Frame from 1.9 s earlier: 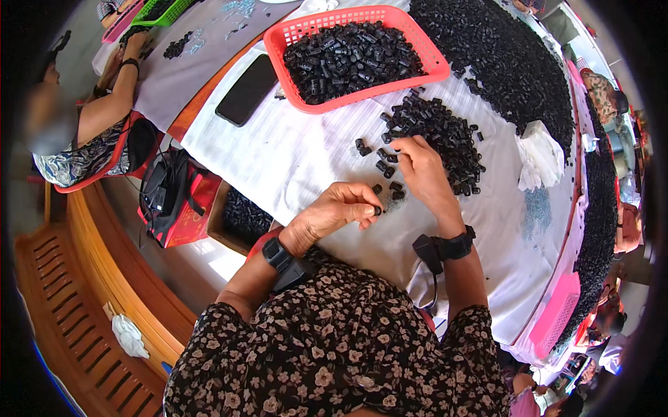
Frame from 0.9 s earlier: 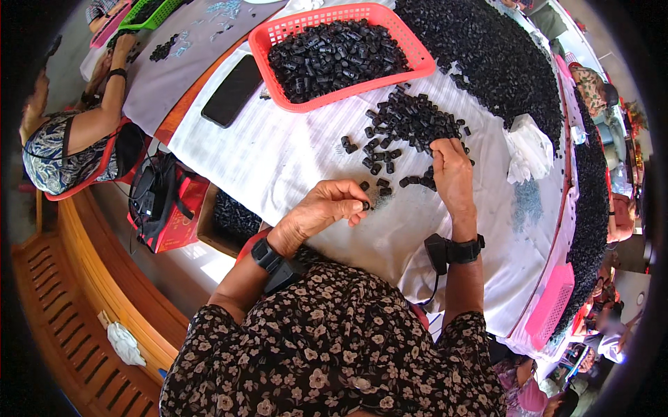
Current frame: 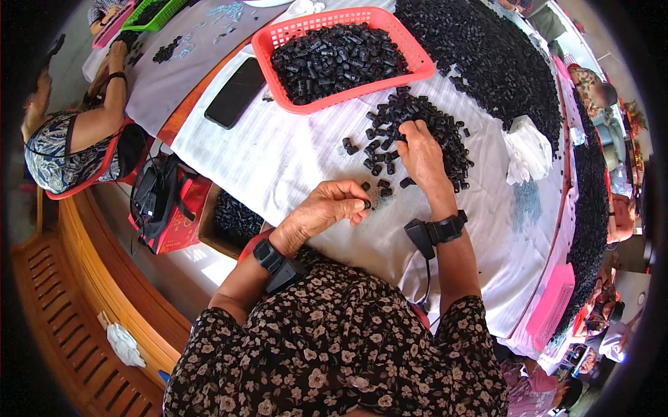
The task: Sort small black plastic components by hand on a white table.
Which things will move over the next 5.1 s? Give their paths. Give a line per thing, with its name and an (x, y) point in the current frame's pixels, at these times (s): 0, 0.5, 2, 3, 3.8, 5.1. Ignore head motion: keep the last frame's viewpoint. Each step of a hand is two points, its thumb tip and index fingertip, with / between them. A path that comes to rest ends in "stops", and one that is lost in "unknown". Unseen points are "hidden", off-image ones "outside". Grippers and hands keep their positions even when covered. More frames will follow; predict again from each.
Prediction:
small black plastic cap: (366, 204) (368, 203) (371, 190) (379, 195) hidden hidden
small black plastic insert: hidden (409, 143) (400, 173) hidden hidden hidden
left hand: (360, 203)/(368, 201) (360, 202)/(368, 200) (365, 190)/(368, 190) (376, 199)/(376, 196) (362, 197)/(360, 202) (328, 48)/(327, 43)
right hand: (403, 141)/(406, 133) (413, 151)/(414, 140) (402, 177)/(400, 169) (388, 198)/(385, 189) (363, 209)/(367, 196) (428, 188)/(431, 182)

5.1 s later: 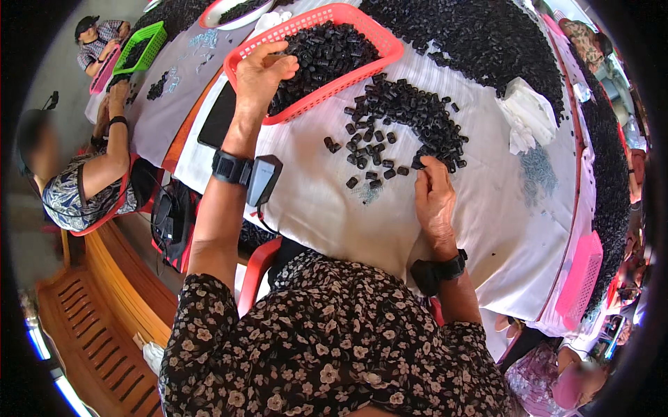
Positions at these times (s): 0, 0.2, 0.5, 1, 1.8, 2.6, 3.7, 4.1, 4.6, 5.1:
small black plastic cap: (328, 142) (328, 142) (329, 141) (332, 140) (355, 178) (357, 207) (361, 220) (362, 219) (360, 213) (353, 196)
small black plastic insert: hidden hidden hidden hidden hidden hidden hidden hidden (375, 132) (378, 174)
left hand: (290, 57)/(290, 51) (296, 75)/(294, 63) (325, 149)/(336, 140) (330, 145)/(334, 137) (349, 175)/(362, 166) (351, 207)/(357, 205) (355, 220)/(361, 219) (357, 219)/(363, 218) (356, 214)/(362, 213) (346, 197)/(354, 195)
right hand: (422, 173)/(424, 166) (427, 173)/(426, 166) (420, 173)/(423, 171) (421, 172)/(423, 165) (376, 172)/(380, 164) (373, 203)/(369, 201) (397, 137)/(395, 133) (390, 124)/(391, 117) (381, 135)/(380, 128) (378, 176)/(372, 170)

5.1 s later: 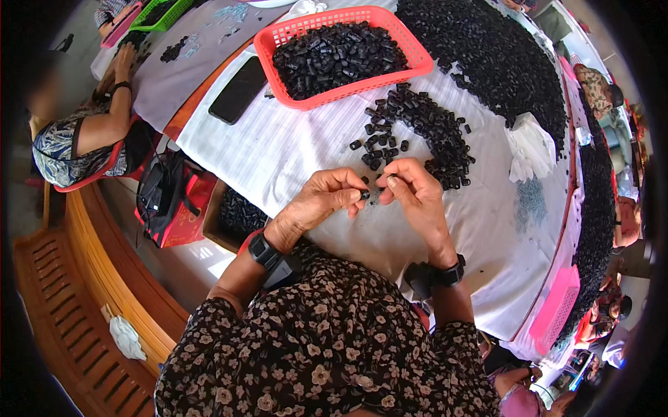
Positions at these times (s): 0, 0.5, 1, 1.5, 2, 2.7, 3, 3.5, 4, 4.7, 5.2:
small black plastic cap: (356, 145) (356, 145) (356, 145) (356, 145) (356, 145) (356, 145) (356, 145) (356, 145) (361, 145) (378, 192) (374, 188)
small black plastic insert: (391, 177) (377, 188) hidden hidden hidden hidden hidden hidden hidden hidden hidden
left hand: (358, 194)/(365, 194) (365, 190)/(370, 189) (370, 193)/(369, 193) (363, 192)/(365, 196) (367, 190)/(366, 191) (339, 68)/(333, 77) (332, 46)/(329, 37) (338, 145)/(343, 140) (352, 150)/(355, 146) (373, 198)/(376, 187) (371, 190)/(376, 182)
right hand: (391, 179)/(386, 172) (383, 188)/(379, 181) (376, 199)/(374, 178) (367, 199)/(367, 185) (405, 202)/(412, 197) (446, 194)/(448, 192) (445, 193)/(449, 188) (449, 189)/(450, 185) (447, 190)/(449, 185) (390, 194)/(393, 187) (394, 190)/(396, 184)

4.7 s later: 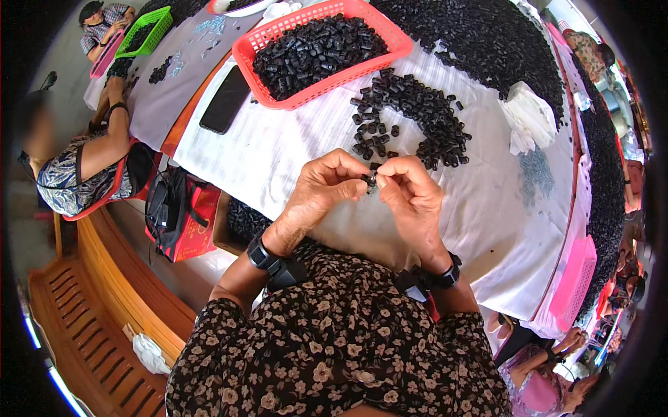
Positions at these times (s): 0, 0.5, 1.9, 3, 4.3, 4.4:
small black plastic cap: (367, 180) (362, 177) (362, 189) (355, 190) (354, 180) (354, 180)
small black plastic insert: hidden hidden hidden (379, 126) (362, 178) (362, 178)
left hand: (364, 187)/(367, 175) (361, 180)/(366, 171) (359, 192)/(363, 189) (354, 193)/(358, 190) (351, 182)/(355, 178) (352, 182)/(356, 178)
right hand: (381, 181)/(383, 173) (384, 177)/(386, 170) (390, 127)/(380, 110) (383, 127)/(384, 120) (369, 175)/(366, 170) (369, 175)/(366, 170)

